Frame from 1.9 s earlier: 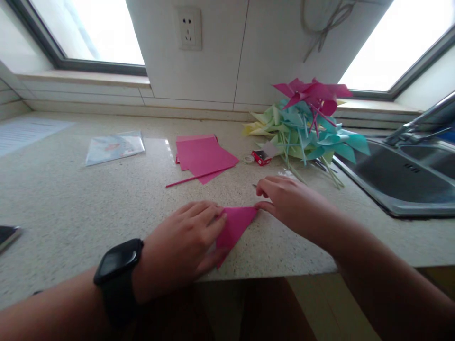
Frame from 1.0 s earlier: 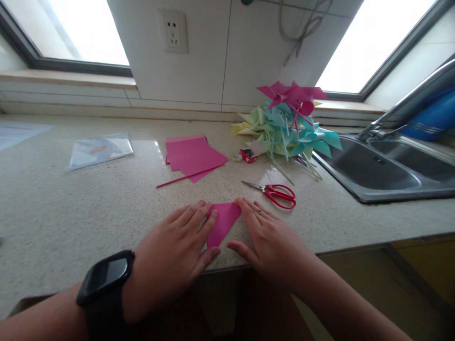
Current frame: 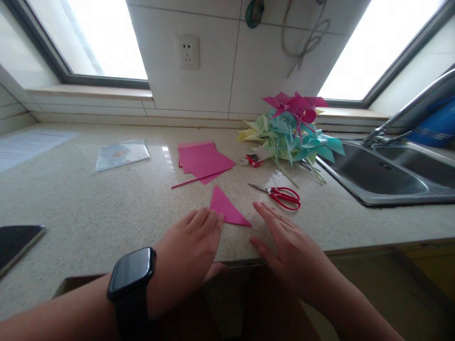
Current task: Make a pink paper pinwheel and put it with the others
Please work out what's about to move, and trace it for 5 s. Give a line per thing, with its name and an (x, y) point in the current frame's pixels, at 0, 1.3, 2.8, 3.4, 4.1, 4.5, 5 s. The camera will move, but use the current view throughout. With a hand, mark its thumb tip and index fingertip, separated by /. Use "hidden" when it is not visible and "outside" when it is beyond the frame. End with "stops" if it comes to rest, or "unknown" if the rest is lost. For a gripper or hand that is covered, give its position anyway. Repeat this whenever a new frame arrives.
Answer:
folded pink paper triangle: (226, 209) (227, 212) (236, 239) (229, 230) (224, 218) (223, 219) (220, 223)
red-handled scissors: (276, 194) (276, 194) (278, 194) (273, 194) (280, 200) (267, 202) (263, 209)
left hand: (221, 264)/(222, 223) (213, 258)/(226, 249) (232, 248)/(227, 233) (225, 231)/(223, 213) (227, 204)/(226, 205) (227, 203)/(226, 207) (226, 202)/(225, 209)
right hand: (253, 241)/(252, 208) (232, 264)/(236, 224) (288, 201)/(286, 192) (279, 196)/(280, 200) (265, 206)/(266, 212) (246, 215)/(255, 210) (244, 223)/(253, 217)

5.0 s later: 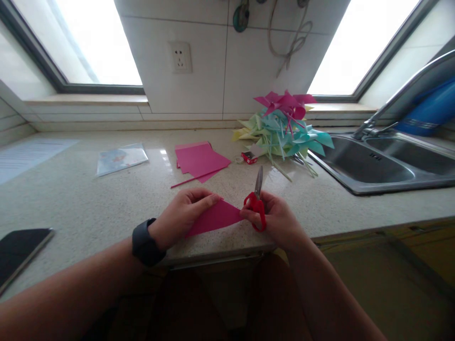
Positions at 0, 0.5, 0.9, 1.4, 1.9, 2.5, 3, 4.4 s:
folded pink paper triangle: (217, 216) (220, 205) (206, 188) (209, 189) (210, 191) (204, 191) (210, 199) (211, 200)
red-handled scissors: (256, 201) (262, 196) (275, 215) (266, 214) (266, 213) (267, 216) (268, 220) (274, 223)
left hand: (221, 197)/(221, 204) (223, 211)/(223, 217) (205, 183)/(208, 195) (207, 185)/(208, 193) (209, 187)/(210, 194) (205, 195)/(206, 201) (212, 204)/(213, 214) (212, 205)/(217, 211)
right hand: (239, 215)/(248, 210) (249, 204)/(257, 207) (285, 218)/(272, 232) (273, 216)/(267, 236) (273, 215)/(266, 233) (277, 224)/(271, 237) (278, 231)/(268, 238) (289, 229)/(277, 243)

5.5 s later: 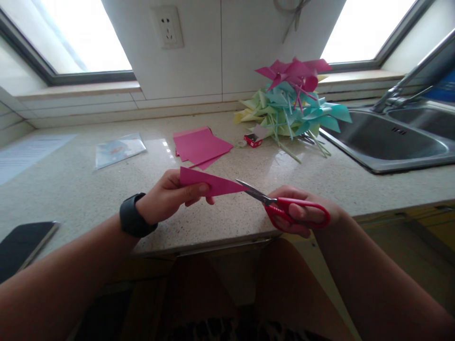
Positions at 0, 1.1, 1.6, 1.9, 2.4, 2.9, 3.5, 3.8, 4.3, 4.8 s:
folded pink paper triangle: (208, 183) (212, 183) (214, 185) (215, 185) (218, 189) (221, 190) (222, 192) (225, 195) stops
left hand: (207, 188)/(214, 194) (212, 185)/(218, 189) (214, 186)/(219, 187) (214, 185)/(218, 186) (219, 191)/(225, 196) (221, 193)/(228, 197) (224, 195)/(230, 200) (225, 198)/(235, 201) (227, 199)/(236, 203) (224, 191)/(237, 194)
right hand: (292, 210)/(293, 229) (293, 213)/(294, 228) (290, 213)/(293, 228) (289, 213)/(294, 228) (295, 215)/(294, 230) (297, 217)/(294, 230) (293, 218)/(291, 229) (298, 220)/(292, 230) stops

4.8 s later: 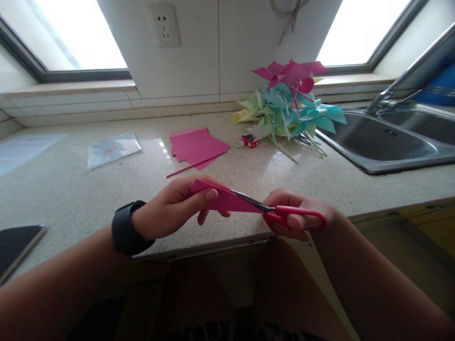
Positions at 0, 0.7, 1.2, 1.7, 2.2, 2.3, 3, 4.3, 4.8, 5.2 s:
folded pink paper triangle: (224, 199) (224, 199) (227, 202) (234, 206) (233, 206) (233, 206) (235, 211) stops
left hand: (222, 192)/(234, 195) (223, 197)/(233, 197) (226, 198)/(231, 209) (233, 199)/(233, 224) (230, 199)/(234, 221) (229, 199)/(233, 221) (228, 205)/(232, 225) (229, 209)/(224, 233) (231, 212)/(226, 236) (231, 209)/(230, 232)
right hand: (298, 223)/(289, 233) (302, 225)/(289, 234) (301, 227)/(287, 233) (296, 225)/(287, 234) (296, 224)/(285, 234) (296, 224)/(285, 234) (303, 229)/(280, 239) (301, 237)/(282, 238) (299, 239)/(283, 238) (297, 242)/(283, 235)

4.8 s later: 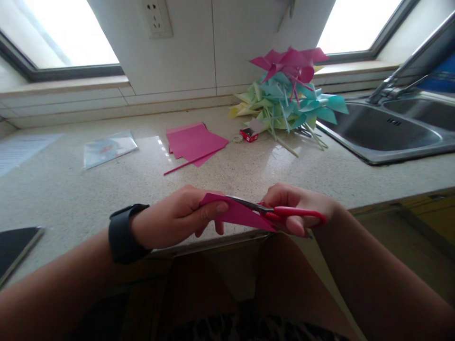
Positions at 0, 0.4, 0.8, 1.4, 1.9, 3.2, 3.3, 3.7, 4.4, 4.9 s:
folded pink paper triangle: (235, 212) (236, 209) (237, 197) (225, 214) (224, 210) (219, 191) (218, 195) (228, 195) (231, 190) (232, 197)
red-handled scissors: (274, 211) (273, 210) (273, 213) (275, 214) (277, 223) (267, 173) (264, 174) (267, 175) (264, 177) (265, 181)
left hand: (228, 208)/(225, 232) (228, 205)/(229, 229) (217, 203)/(240, 189) (211, 198)/(236, 192) (210, 205)/(230, 180) (220, 198)/(226, 183) (220, 200)/(226, 185) (218, 200)/(220, 186) (223, 227)/(229, 163) (226, 224)/(236, 184)
right hand: (299, 234)/(283, 233) (297, 237)/(283, 229) (303, 240)/(282, 227) (296, 247)/(283, 222) (300, 260)/(287, 226) (250, 186)/(255, 188) (247, 192)/(251, 188) (246, 202)/(257, 190) (247, 199)/(257, 194) (250, 208)/(259, 198)

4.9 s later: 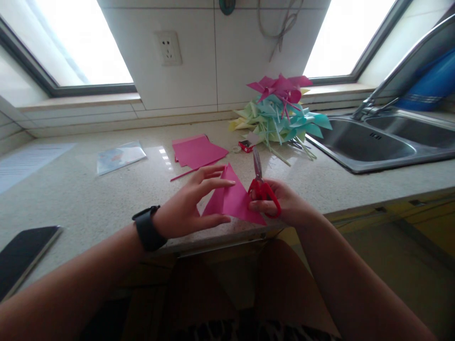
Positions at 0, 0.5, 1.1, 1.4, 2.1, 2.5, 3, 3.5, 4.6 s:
folded pink paper triangle: (232, 199) (227, 186) (202, 181) (202, 181) (207, 178) (213, 180) (213, 188) (221, 186) (213, 185)
red-handled scissors: (260, 186) (262, 186) (264, 200) (264, 201) (263, 199) (263, 197) (263, 197) (264, 196) (263, 201)
left hand: (227, 221)/(236, 187) (212, 178)/(219, 177) (198, 165)/(211, 172) (199, 166)/(211, 173) (204, 165)/(209, 170) (207, 168)/(212, 174) (211, 173)/(213, 181) (209, 186)/(215, 178) (210, 181)/(217, 186)
right hand: (247, 208)/(255, 201) (262, 196)/(262, 205) (272, 212)/(268, 219) (272, 214)/(267, 220) (270, 210)/(266, 217) (269, 207)/(266, 217) (270, 206)/(266, 216) (270, 206)/(266, 216) (271, 212)/(266, 219)

